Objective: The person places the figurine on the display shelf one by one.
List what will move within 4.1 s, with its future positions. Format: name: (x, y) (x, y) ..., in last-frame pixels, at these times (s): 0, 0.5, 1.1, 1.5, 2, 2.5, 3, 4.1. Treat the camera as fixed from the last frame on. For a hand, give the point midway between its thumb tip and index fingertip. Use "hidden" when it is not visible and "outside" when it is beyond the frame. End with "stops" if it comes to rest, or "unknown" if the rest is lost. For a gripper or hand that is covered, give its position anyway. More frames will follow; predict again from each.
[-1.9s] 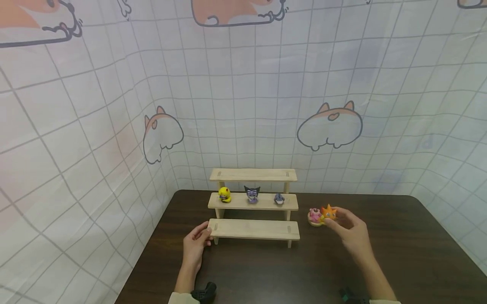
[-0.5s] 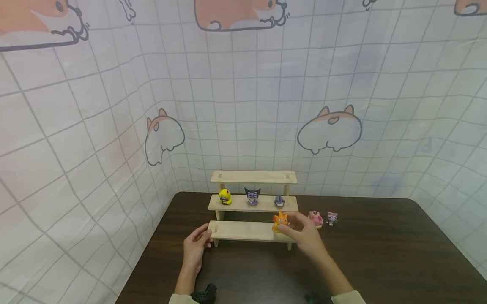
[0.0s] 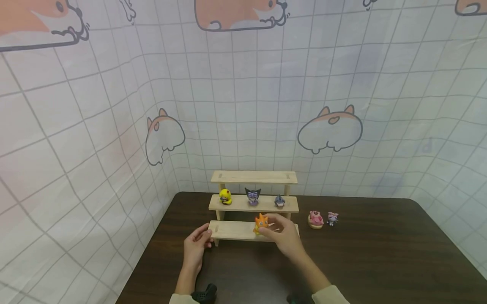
orange and yellow cat figurine: (261, 223) (241, 225) (232, 225) (229, 225) stops
right hand: (259, 220) (239, 222) (231, 223) (228, 222) (226, 222) (225, 221) (228, 223) (304, 221)

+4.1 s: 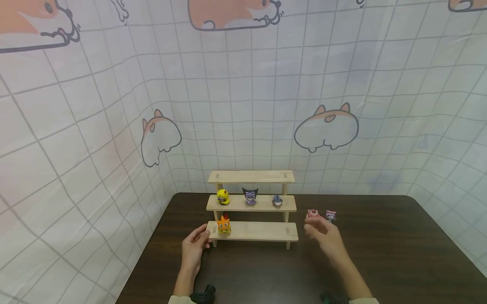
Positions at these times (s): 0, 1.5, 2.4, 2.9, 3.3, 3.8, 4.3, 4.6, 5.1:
small purple figurine with pink bow: (330, 216) (330, 217) (330, 217) (331, 217) (333, 218) (331, 218) (321, 207) (305, 206) (280, 214)
right hand: (302, 220) (329, 213) (326, 212) (328, 213) (330, 213) (328, 213) (317, 203) (302, 202) (277, 210)

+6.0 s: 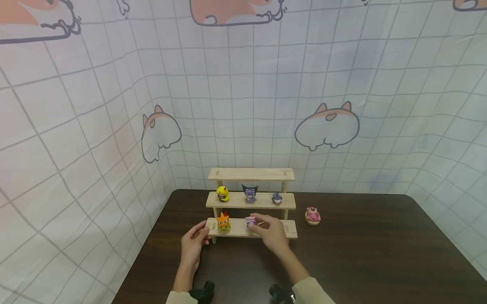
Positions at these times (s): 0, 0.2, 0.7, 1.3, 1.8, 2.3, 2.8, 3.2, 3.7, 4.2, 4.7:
right hand: (249, 217) (247, 217) (248, 218) (251, 219) (267, 227) (301, 220) (317, 214) (315, 212) (311, 211) stops

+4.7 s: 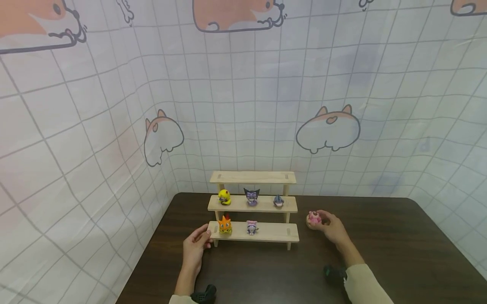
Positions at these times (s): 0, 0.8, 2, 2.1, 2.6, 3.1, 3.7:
pink bear figurine: (314, 220) (316, 223) (292, 230) (289, 230) (280, 231) stops
right hand: (311, 215) (313, 217) (289, 226) (287, 226) (277, 226) stops

